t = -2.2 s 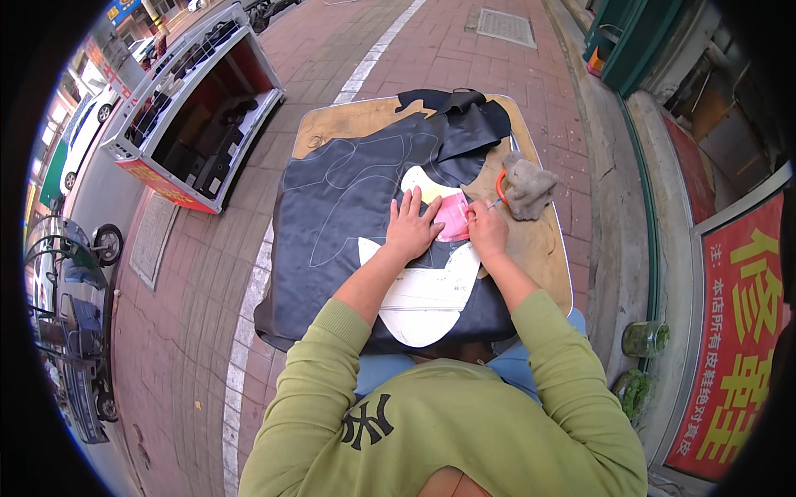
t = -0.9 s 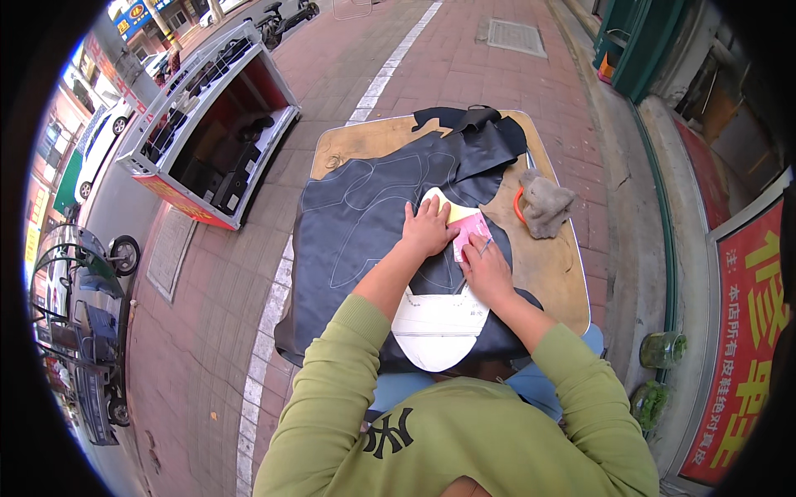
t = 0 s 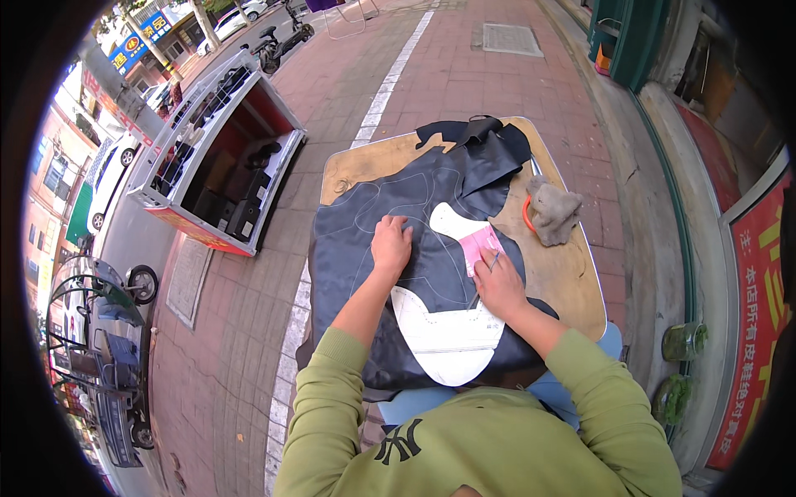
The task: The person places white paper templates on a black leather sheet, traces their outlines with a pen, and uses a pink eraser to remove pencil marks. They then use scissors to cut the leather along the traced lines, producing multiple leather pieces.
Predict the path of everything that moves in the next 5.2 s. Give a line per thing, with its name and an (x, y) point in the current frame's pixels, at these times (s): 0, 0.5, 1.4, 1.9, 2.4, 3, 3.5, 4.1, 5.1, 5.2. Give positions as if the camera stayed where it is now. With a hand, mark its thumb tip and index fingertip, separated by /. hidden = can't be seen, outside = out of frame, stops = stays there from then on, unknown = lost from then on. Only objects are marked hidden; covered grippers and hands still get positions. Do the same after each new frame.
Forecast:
pink and yellow paper template: (469, 236) (468, 233) (417, 176) (416, 174) (411, 169) (414, 170) (415, 170) (429, 183) (473, 180) (463, 201)
thin blue marking pen: (493, 261) (494, 260) (496, 265) (494, 264) (496, 264) hidden hidden (494, 262) (512, 252) (513, 251)
left hand: (411, 228)/(406, 219) (437, 210)/(431, 210) (396, 192)/(402, 191) (402, 186)/(409, 196) (458, 194)/(436, 171) (451, 194)/(442, 175) (452, 192)/(445, 177) (435, 210)/(440, 193) (429, 372)/(423, 324) (442, 384)/(447, 342)

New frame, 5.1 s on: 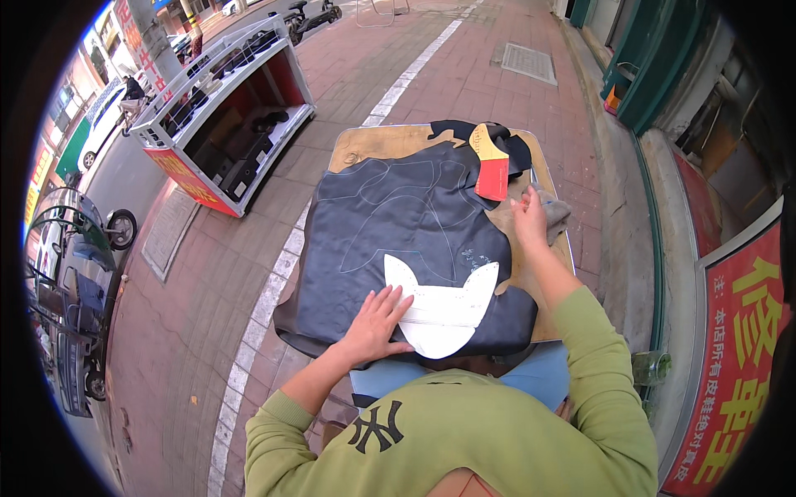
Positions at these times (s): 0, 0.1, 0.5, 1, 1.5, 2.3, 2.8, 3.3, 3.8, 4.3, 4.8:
pink and yellow paper template: (490, 162) (473, 146) stops
large white paper template: (440, 313) (442, 313) (447, 299) (494, 176) (485, 171) (485, 171) (481, 205) (483, 165) stops
black leather sheet: (398, 242) (398, 242) (398, 242) (398, 242) (401, 255) (402, 296) (400, 287) (403, 277) (401, 244) (404, 279) (393, 288)
thin blue marking pen: (500, 246) (502, 245) (498, 333) (513, 212) (517, 300) (528, 372) (498, 249) (505, 191) (532, 230) (510, 302) (453, 273)
left hand: (409, 343)/(411, 295) (418, 358)/(430, 316) (435, 333)/(459, 320) (340, 285)/(326, 263) (291, 275)/(295, 294) (267, 338)/(263, 336) (362, 277)/(360, 257) (389, 301)/(391, 279) (343, 467)/(370, 492) (353, 488)/(396, 496) (440, 304)/(428, 258)
right hand: (509, 200)/(525, 187) (504, 230)/(516, 215) (487, 316)/(485, 298) (506, 202)/(515, 183) (508, 299)/(515, 286) (526, 357)/(528, 347) (488, 242)/(492, 229) (494, 185)/(501, 178) (522, 228)/(524, 212) (503, 303)/(500, 291) (438, 300)/(436, 250)

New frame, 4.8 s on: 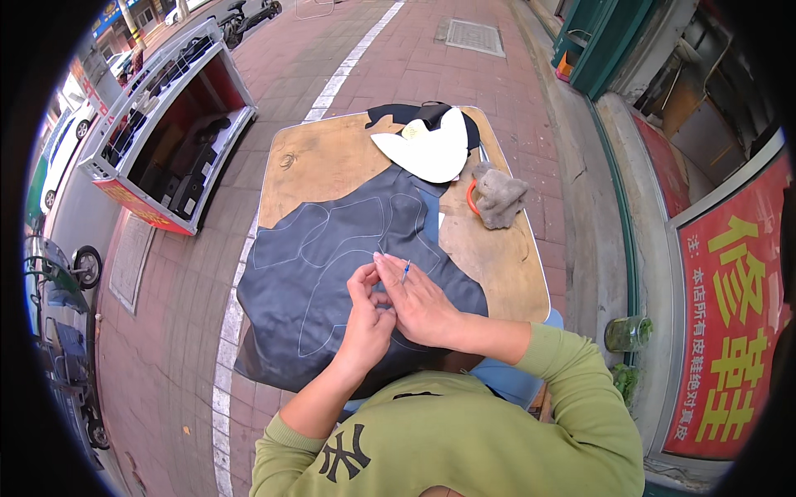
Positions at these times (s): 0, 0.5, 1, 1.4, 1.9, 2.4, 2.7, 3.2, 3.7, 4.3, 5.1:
thin blue marking pen: (403, 276) (302, 278) (285, 263) (275, 256) (280, 250) stops
grey wiping cloth: (499, 198) (509, 190) (486, 269) (497, 269) (392, 263) (388, 257) (388, 258) (392, 258) (408, 247) (410, 234) (391, 258)
left hand: (394, 311)/(374, 262) (301, 287)/(299, 274) (270, 269)/(273, 252) (268, 262)/(265, 246) stops
right hand: (391, 306)/(379, 255) (460, 201)/(472, 160) (496, 266)/(497, 243) (467, 242)/(462, 229) (330, 265)/(318, 259) (321, 258)/(312, 253) (322, 254)/(313, 249) (326, 258)/(316, 250) (348, 230)/(336, 224) (346, 215)/(343, 209) (322, 256)/(315, 247)

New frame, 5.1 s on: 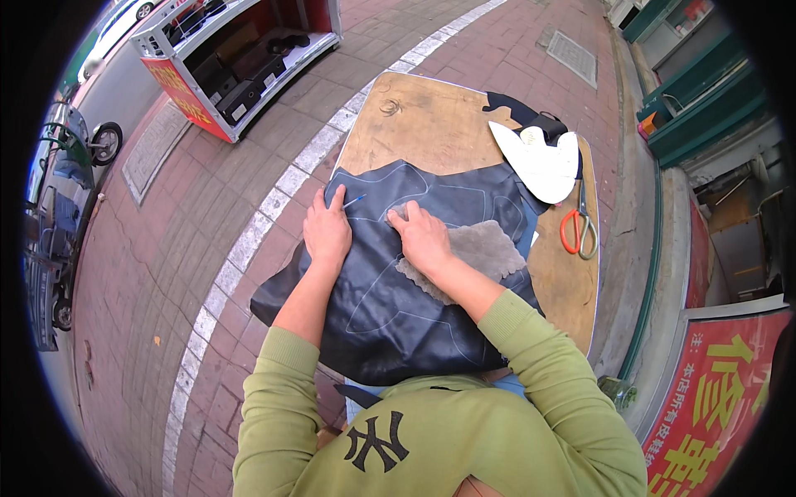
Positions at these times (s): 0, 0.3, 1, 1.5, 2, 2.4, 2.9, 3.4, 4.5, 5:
grey wiping cloth: (470, 255) (470, 267) (520, 274) (498, 251) (520, 248) (532, 249) (552, 270) (554, 263) (576, 291) (567, 296)
right hand: (401, 227)/(395, 213) (401, 255)/(388, 240) (465, 235)/(459, 217) (424, 218)/(417, 204) (476, 202)/(474, 190) (473, 204)/(471, 193) (490, 230)/(482, 214) (503, 218)/(500, 203) (516, 265)/(509, 250) (499, 298)/(485, 287)

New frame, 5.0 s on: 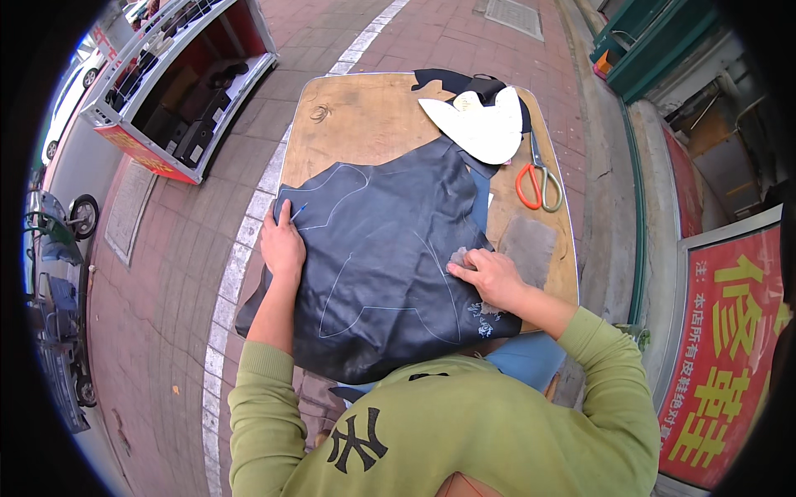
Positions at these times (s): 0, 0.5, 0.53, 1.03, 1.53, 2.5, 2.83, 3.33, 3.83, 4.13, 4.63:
grey wiping cloth: (516, 257) (511, 263) (513, 265) (538, 257) (530, 250) stops
blue leather strip: (480, 193) (480, 193) (480, 193) (480, 193) (480, 193) (480, 193) (480, 193) (481, 177) (501, 178) (510, 201) (510, 201)
right hand: (466, 273)/(449, 264) (459, 280)/(444, 268) (463, 284)/(448, 273) (471, 236)/(463, 228) (464, 201)/(465, 192) (563, 192)/(572, 171) (548, 169)/(546, 162) (473, 200)/(473, 173) (491, 207)/(490, 183) (498, 228)/(498, 210) (483, 219)/(479, 208)

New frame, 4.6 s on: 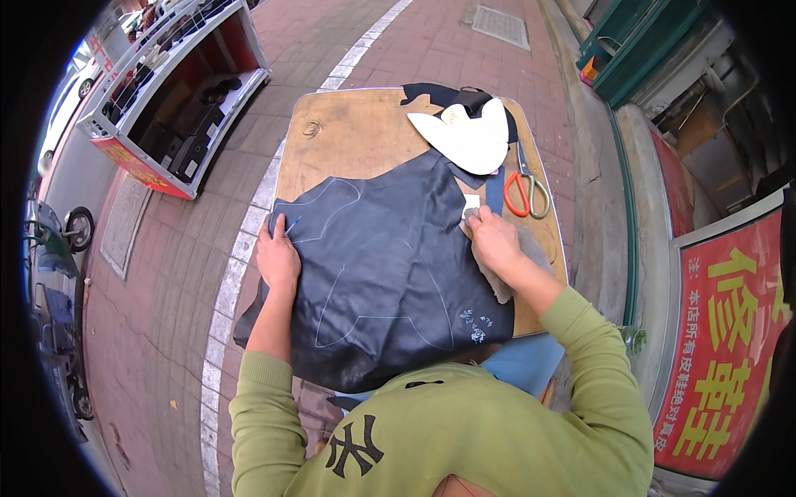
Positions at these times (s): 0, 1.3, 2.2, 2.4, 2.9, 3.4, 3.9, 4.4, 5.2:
grey wiping cloth: (512, 258) (463, 230) (383, 324) (392, 296) (372, 305) (402, 304) (411, 284) (468, 287) (471, 331)
right hand: (473, 228)/(468, 217) (437, 185)/(440, 182) (342, 330)/(324, 318) (360, 279)/(351, 264) (355, 308)/(335, 301) (397, 297)/(379, 284) (375, 292)/(360, 279) (443, 288)/(427, 270) (435, 347)/(418, 330)

